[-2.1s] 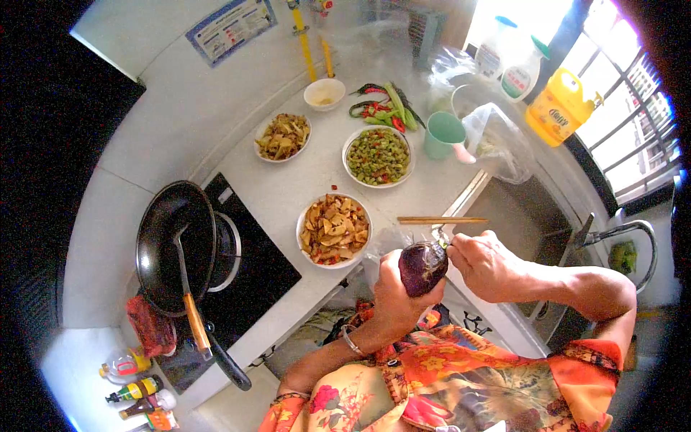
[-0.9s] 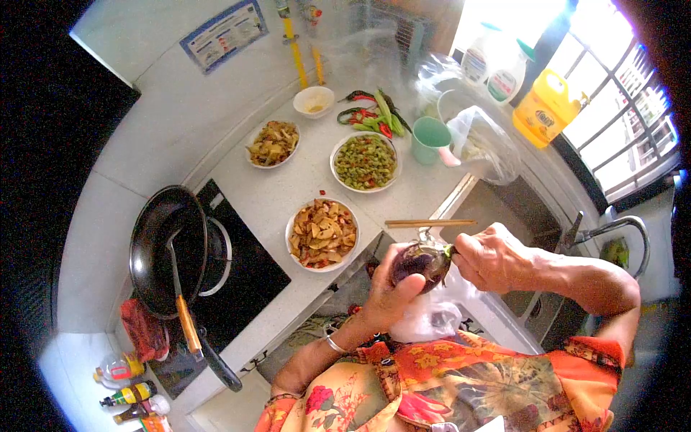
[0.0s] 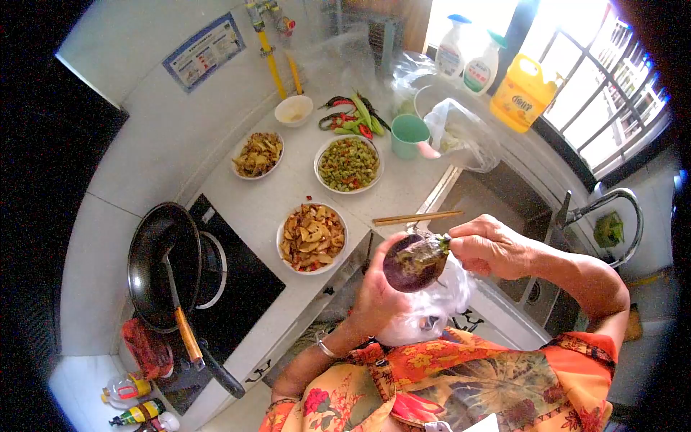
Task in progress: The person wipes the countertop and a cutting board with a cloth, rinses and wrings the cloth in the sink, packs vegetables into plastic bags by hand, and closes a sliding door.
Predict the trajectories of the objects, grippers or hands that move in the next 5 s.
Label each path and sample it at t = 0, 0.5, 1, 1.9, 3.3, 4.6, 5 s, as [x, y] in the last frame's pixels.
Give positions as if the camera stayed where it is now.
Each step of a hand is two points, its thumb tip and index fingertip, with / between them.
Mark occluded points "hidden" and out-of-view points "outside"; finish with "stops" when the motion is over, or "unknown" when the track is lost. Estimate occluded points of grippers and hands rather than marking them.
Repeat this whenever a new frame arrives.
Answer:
purple eggplant: [415, 262] [413, 274] [423, 236] [441, 266] hidden [402, 218] [401, 220]
thin translucent plastic bag: [430, 306] [424, 309] [408, 290] [403, 271] [424, 212] [401, 206] [400, 208]
bunch of long dark and red chilies with a green stalk: [351, 112] [351, 112] [351, 112] [351, 112] [351, 112] [351, 112] [338, 118]
left hand: [408, 294]/[412, 239] [390, 281]/[421, 261] [431, 272]/[388, 220] [346, 267]/[352, 237] [392, 257]/[410, 222] [393, 241]/[383, 218] [388, 243]/[382, 219]
right hand: [452, 242]/[472, 261] [452, 269]/[461, 263] [459, 213]/[473, 238] [478, 280]/[464, 291] [421, 240]/[422, 232] [350, 104]/[356, 91] [343, 116]/[347, 106]

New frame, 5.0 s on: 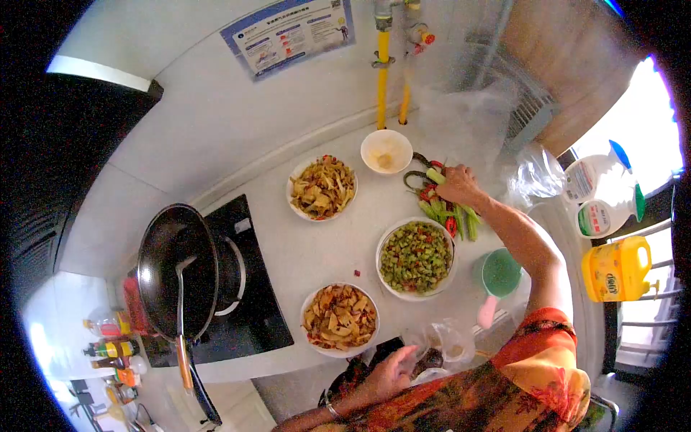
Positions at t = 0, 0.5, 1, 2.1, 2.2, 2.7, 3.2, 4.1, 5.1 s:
purple eggplant: [431, 360] [431, 359] [429, 360] [432, 360] [432, 359] [429, 366] [424, 378] hidden hidden
thin translucent plastic bag: [437, 348] [439, 347] [439, 349] [442, 350] [441, 350] [441, 359] [438, 379] [430, 393] [436, 385]
bunch of long dark and red chilies with a green stalk: [432, 180] [426, 179] [425, 177] [441, 172] [445, 166] [468, 142] [552, 184] [433, 372] [437, 365]
left hand: [405, 376]/[415, 347] [404, 375]/[414, 349] [406, 376]/[414, 350] [411, 377]/[417, 354] [414, 376]/[416, 351] [416, 394]/[420, 360] [409, 398]/[412, 358] [402, 410]/[408, 358] [406, 397]/[413, 361]
right hand: [440, 192]/[450, 176] [425, 211]/[428, 154] [429, 202]/[430, 162] [441, 179]/[439, 162] [445, 174]/[444, 156] [473, 144]/[473, 124] [540, 222]/[549, 189] [446, 386]/[437, 381] [471, 310]/[457, 297]

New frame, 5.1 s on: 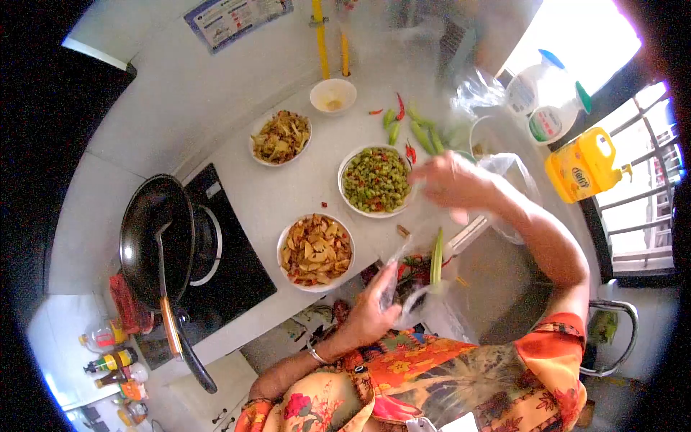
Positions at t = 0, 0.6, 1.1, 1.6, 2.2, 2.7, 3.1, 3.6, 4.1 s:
thin translucent plastic bag: [424, 286] [414, 262] [410, 253] [410, 256] [412, 275] [412, 277] [421, 284] [415, 276] [415, 270]
bunch of long dark and red chilies with a green stalk: [421, 272] [411, 258] [411, 255] [411, 258] [413, 263] [408, 268] [425, 257] [422, 263] [419, 259]
small handful of red chilies and a green piece: [396, 110] [396, 110] [380, 107] [387, 104] [408, 81] [413, 288] [415, 283] [417, 276] [415, 276]
left hand: [397, 307]/[392, 264] [387, 295]/[380, 256] [385, 293]/[381, 259] [388, 295]/[382, 263] [388, 298]/[379, 261] [394, 312]/[378, 259] [405, 317]/[396, 263] [404, 311]/[393, 260] [400, 308]/[390, 260]
right hand: [433, 192]/[416, 184] [408, 111]/[414, 107] [367, 111]/[390, 96] [376, 109]/[389, 98] [402, 96]/[401, 87] [420, 309]/[403, 294] [409, 292]/[406, 273] [418, 138]/[425, 118] [417, 141]/[419, 116]

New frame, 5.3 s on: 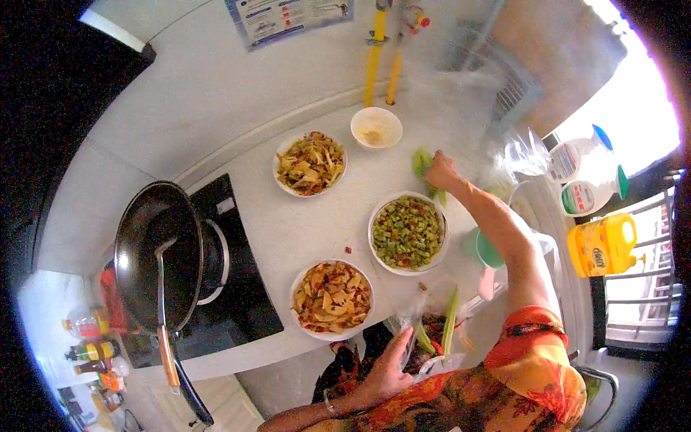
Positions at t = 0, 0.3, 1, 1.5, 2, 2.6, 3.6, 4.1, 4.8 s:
thin translucent plastic bag: [430, 335] [429, 336] [432, 353] [432, 373] [427, 363] [437, 347] [444, 429] outside outside
bunch of long dark and red chilies with a green stalk: [437, 329] [438, 330] [436, 341] [442, 347] [436, 347] [439, 342] hidden hidden hidden
bunch of short light green vegetables: [431, 175] [428, 163] [477, 264] [434, 365] [422, 366] [422, 360] outside outside outside
left hand: [409, 373]/[407, 329] [412, 371]/[408, 328] [411, 372]/[405, 327] [414, 390]/[415, 350] [411, 391]/[409, 349] [405, 389]/[405, 349] [380, 417]/[405, 412] outside outside
right hand: [424, 172]/[434, 159] [423, 155]/[427, 146] [469, 267]/[467, 242] [425, 365]/[423, 358] [445, 372]/[448, 339] [483, 312]/[485, 309] [513, 423]/[515, 413] outside outside

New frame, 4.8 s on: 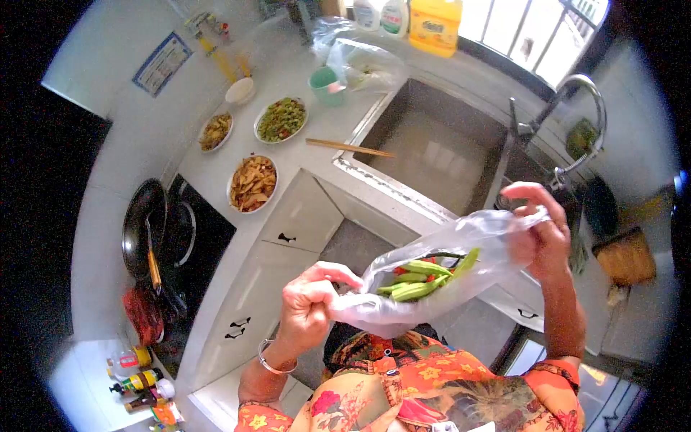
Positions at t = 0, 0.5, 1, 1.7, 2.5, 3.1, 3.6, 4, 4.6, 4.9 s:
thin translucent plastic bag: [432, 275] [410, 399] outside [563, 427] [610, 356] [625, 373] [629, 375] hidden hidden hidden
bunch of short light green vegetables: [415, 282] [419, 398] [488, 419] [568, 427] [610, 362] [632, 365] [632, 374] hidden hidden hidden
left hand: [334, 297]/[337, 309] [345, 398]/[335, 405] [400, 403]/[399, 389] [567, 362]/[552, 382] [623, 328]/[599, 325] [627, 373]/[626, 372] [640, 353]/[649, 349] unknown
right hand: [523, 219]/[500, 197] [348, 418]/[339, 407] outside [614, 405]/[607, 409] [634, 346]/[634, 337] [621, 371]/[645, 333] [647, 348]/[645, 336] unknown

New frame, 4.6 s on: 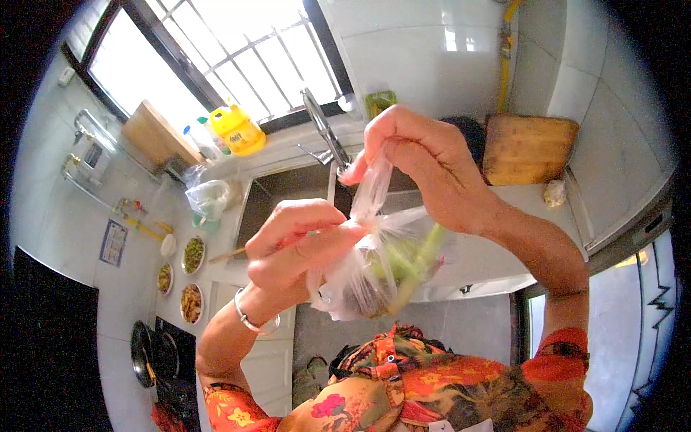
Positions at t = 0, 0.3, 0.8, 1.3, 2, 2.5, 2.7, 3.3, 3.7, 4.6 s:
thin translucent plastic bag: [378, 265] [364, 256] [362, 241] [338, 287] [253, 300] [212, 366] [196, 372] [173, 374] [174, 375] [162, 332]
bunch of short light green vegetables: [399, 260] [385, 240] [387, 241] [341, 303] hidden hidden hidden [172, 368] [174, 363] hidden
left hand: [354, 249]/[357, 231] [333, 268]/[328, 246] [316, 259]/[313, 243] [348, 277]/[330, 254] [300, 319]/[295, 306] [211, 348]/[225, 357] [205, 367]/[213, 369] [173, 377]/[174, 373] [181, 380]/[171, 371] [163, 343]/[161, 346]
right hand: [382, 162]/[370, 165] [392, 98]/[369, 77] [382, 197]/[377, 193] [308, 248]/[322, 243] [224, 339]/[201, 301] [213, 356]/[203, 348] [198, 372]/[192, 371] [177, 375]/[163, 363] [174, 370]/[163, 361] [154, 331]/[152, 332]

